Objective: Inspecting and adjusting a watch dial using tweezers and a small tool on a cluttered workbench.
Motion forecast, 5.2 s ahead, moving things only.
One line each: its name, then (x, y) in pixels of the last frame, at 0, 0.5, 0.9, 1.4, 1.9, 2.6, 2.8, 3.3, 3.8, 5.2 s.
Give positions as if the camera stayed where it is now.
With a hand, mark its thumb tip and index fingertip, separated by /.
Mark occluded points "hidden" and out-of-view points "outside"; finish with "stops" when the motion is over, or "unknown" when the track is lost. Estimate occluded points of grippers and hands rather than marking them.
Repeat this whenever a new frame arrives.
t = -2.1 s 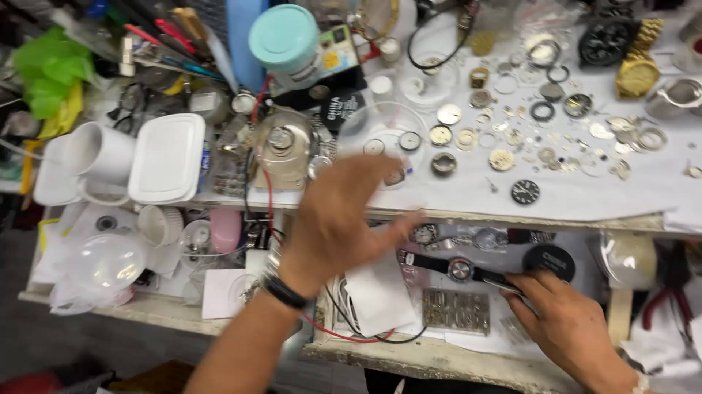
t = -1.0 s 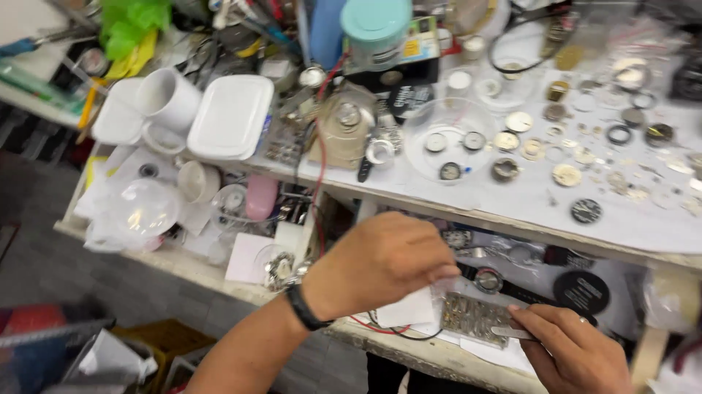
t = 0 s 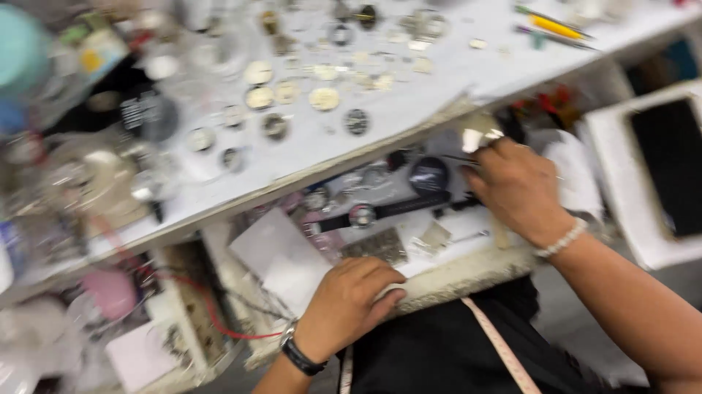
metal tweezers: (461, 162) (464, 307) (225, 189) (233, 153) (257, 170) (300, 237) (357, 257) (426, 279) (466, 267) (464, 255)
clear round plastic lid: (478, 135) (395, 227) (169, 138) (168, 132) (186, 133) (188, 131) (197, 128) (199, 131) (198, 129) outside
clear round plastic container with watch movements: (211, 134) (211, 134) (211, 134) (211, 134) (211, 134) (211, 134) (211, 134) (211, 134) (206, 134) outside
left hand: (403, 289)/(399, 281) (179, 234)/(136, 218) (131, 245)/(103, 227) (216, 186)/(142, 138) (247, 193)/(196, 120) (251, 163)/(172, 84) (252, 154)/(189, 89) (263, 165)/(179, 83) (288, 179)/(242, 103) (39, 70)/outside
right hand: (468, 172)/(484, 167) (451, 281)/(439, 260) (249, 147)/(226, 161) (245, 166)/(196, 123) (256, 165)/(211, 131) (285, 227)/(257, 186) (338, 242)/(314, 202) (401, 263)/(387, 232) (464, 253)/(452, 232) (456, 238)/(456, 224)

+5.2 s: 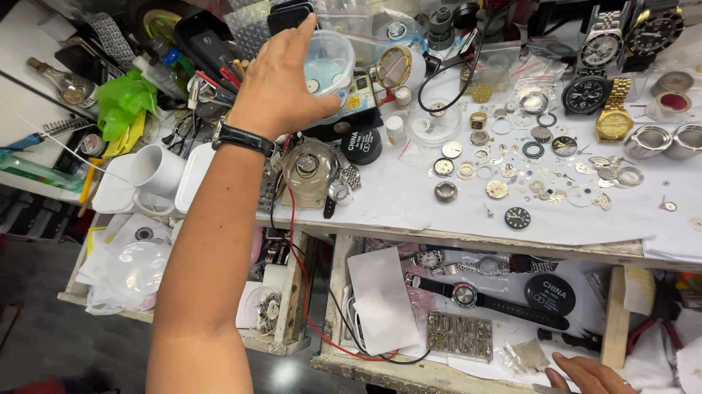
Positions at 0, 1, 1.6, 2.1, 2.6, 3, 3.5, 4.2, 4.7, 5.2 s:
black watch dial with movement: (518, 218) (518, 218) (518, 218) (518, 218) (518, 218) (518, 218) (501, 299) (484, 315) (485, 318) (485, 329)
metal tweezers: (552, 390) (630, 345) (610, 275) (526, 228) (548, 229) (669, 317) (646, 313) (569, 311) (550, 317) (534, 324)
clear round plastic lid: (317, 62) (305, 82) (305, 82) (305, 82) (305, 82) (305, 82) (305, 82) hidden hidden hidden
clear round plastic container with watch movements: (320, 72) (309, 88) (309, 88) (309, 88) (309, 88) (309, 88) (309, 88) hidden hidden hidden
small winding stem with crown: (488, 210) (488, 210) (488, 210) (488, 210) (541, 252) (592, 293) (556, 288) (507, 298) (504, 307) (503, 309)
right hand: (549, 367)/(555, 352) (615, 332)/(590, 322) (598, 263)/(574, 251) (518, 232)/(517, 226) (515, 216)/(517, 211) (596, 297)/(608, 288) (564, 288)/(576, 277) (511, 298)/(516, 291) (510, 316)/(504, 299) (499, 323)/(499, 313)

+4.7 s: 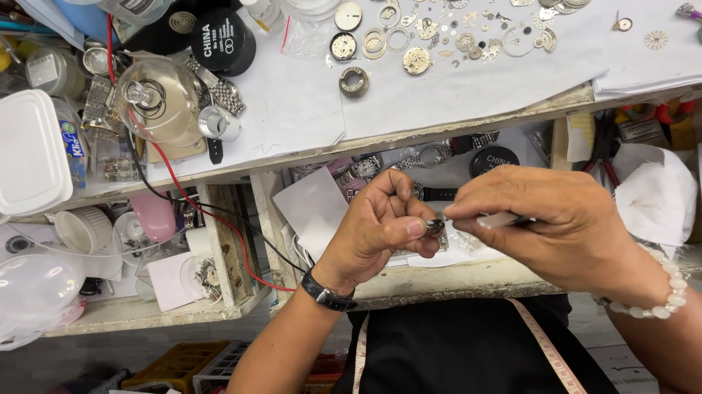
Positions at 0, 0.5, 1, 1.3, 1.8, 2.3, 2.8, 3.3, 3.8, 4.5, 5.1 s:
black watch dial with movement: (433, 225) (436, 234) (439, 227) (441, 219) (437, 219) (447, 211) (447, 208) (446, 209) (437, 205) (438, 205) (442, 203)
metal tweezers: (502, 220) (485, 227) (496, 206) (496, 209) (501, 220) (516, 219) (520, 211) (518, 208) (518, 223) (524, 223) (529, 215)
small winding stem with crown: (449, 220) (448, 219) (448, 219) (452, 218) (458, 216) (461, 214) (465, 213) (468, 211) (457, 212) (460, 214) (467, 209)
left hand: (420, 228)/(405, 200) (423, 233)/(400, 204) (426, 226)/(408, 203) (442, 235)/(399, 200) (441, 225)/(406, 214) (450, 222)/(411, 197) (453, 222)/(407, 200) (452, 225)/(405, 204) (434, 223)/(395, 189) (435, 224)/(396, 190) (442, 224)/(393, 197)
right hand: (458, 229)/(448, 213) (447, 236)/(445, 226) (456, 220)/(448, 210) (455, 221)/(451, 200) (455, 228)/(453, 206) (463, 213)/(471, 209) (467, 215)/(471, 202) (469, 211)/(473, 205) (455, 215)/(465, 204) (456, 220)/(471, 207) (466, 211)/(477, 204)

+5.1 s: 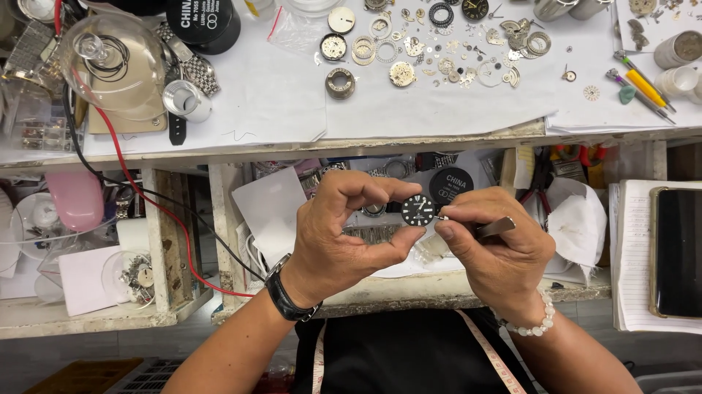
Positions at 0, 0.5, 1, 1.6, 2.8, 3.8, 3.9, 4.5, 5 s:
black watch dial with movement: (418, 210) (415, 207) (408, 204) (408, 205) (398, 198) stops
metal tweezers: (495, 228) (492, 222) (488, 221) (481, 217) (441, 205) (443, 181) (440, 182) (437, 184) (436, 189)
small winding stem with crown: (441, 218) (439, 214) (434, 211) (432, 211) (415, 206) hidden hidden hidden hidden
left hand: (420, 229)/(380, 197) (419, 224)/(376, 195) (413, 226)/(371, 190) (413, 226)/(369, 190) (404, 212)/(372, 185) (412, 214)/(389, 185) (411, 214)/(384, 184) stops
right hand: (439, 220)/(450, 214) (438, 216)/(448, 210) (433, 214)/(444, 207) (433, 214)/(439, 207) (416, 204)/(417, 205) (424, 198)/(422, 217) (426, 200)/(418, 210) (420, 198)/(414, 196) (416, 197)/(412, 198)

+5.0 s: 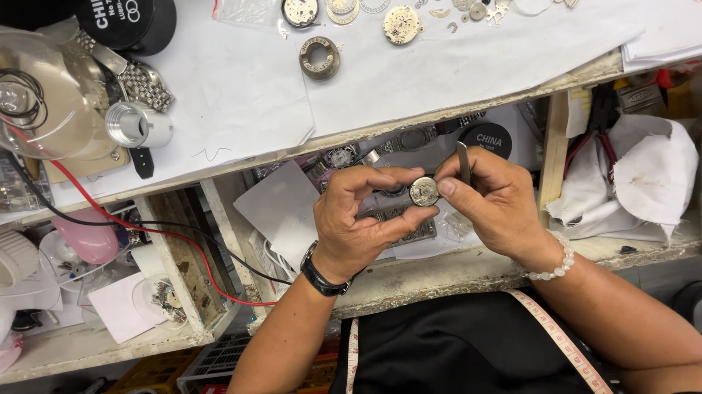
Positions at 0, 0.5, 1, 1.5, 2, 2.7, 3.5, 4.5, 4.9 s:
metal tweezers: (464, 164) (465, 166) (476, 167) (478, 168) (477, 168) (477, 188) (482, 189) (472, 144) (475, 157)
small winding stem with crown: hidden (445, 188) (442, 182) (440, 181) (437, 185) (436, 187) (437, 191) (438, 180) (438, 176)
left hand: (437, 209)/(392, 179) (441, 213)/(395, 180) (433, 210)/(384, 177) (431, 207)/(379, 175) (430, 210)/(380, 175) (424, 212)/(371, 170) (422, 215)/(371, 170) (426, 202)/(390, 148) (423, 199)/(377, 141)
right hand: (440, 179)/(436, 178) (446, 170)/(441, 188) (452, 182)/(450, 172) (450, 185)/(448, 172) (447, 177)/(444, 178) (433, 193)/(432, 175) (436, 195)/(442, 180) (446, 172)/(441, 177) (438, 178)/(437, 166)

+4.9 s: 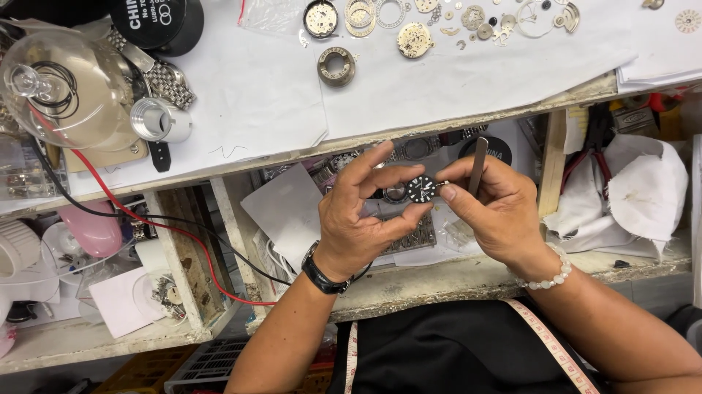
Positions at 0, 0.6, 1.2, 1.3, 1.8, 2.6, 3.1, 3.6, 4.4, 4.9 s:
metal tweezers: (478, 166) (475, 168) (477, 178) (478, 177) (476, 164) (479, 178) (479, 187) (482, 175) (473, 182) (471, 182)
left hand: (429, 203)/(388, 145) (429, 206)/(387, 145) (425, 204)/(379, 143) (423, 203)/(379, 142) (425, 204)/(380, 141) (423, 206)/(381, 144) (426, 208)/(381, 138) (426, 207)/(370, 131) (428, 208)/(376, 134) (428, 209)/(378, 135)
right hand: (442, 185)/(442, 173) (446, 180)/(445, 181) (440, 185)/(441, 174) (440, 186)/(442, 172) (449, 179)/(444, 171) (442, 185)/(443, 177) (439, 189)/(439, 182) (445, 192)/(449, 173) (444, 186)/(442, 183) (445, 182)/(441, 190)

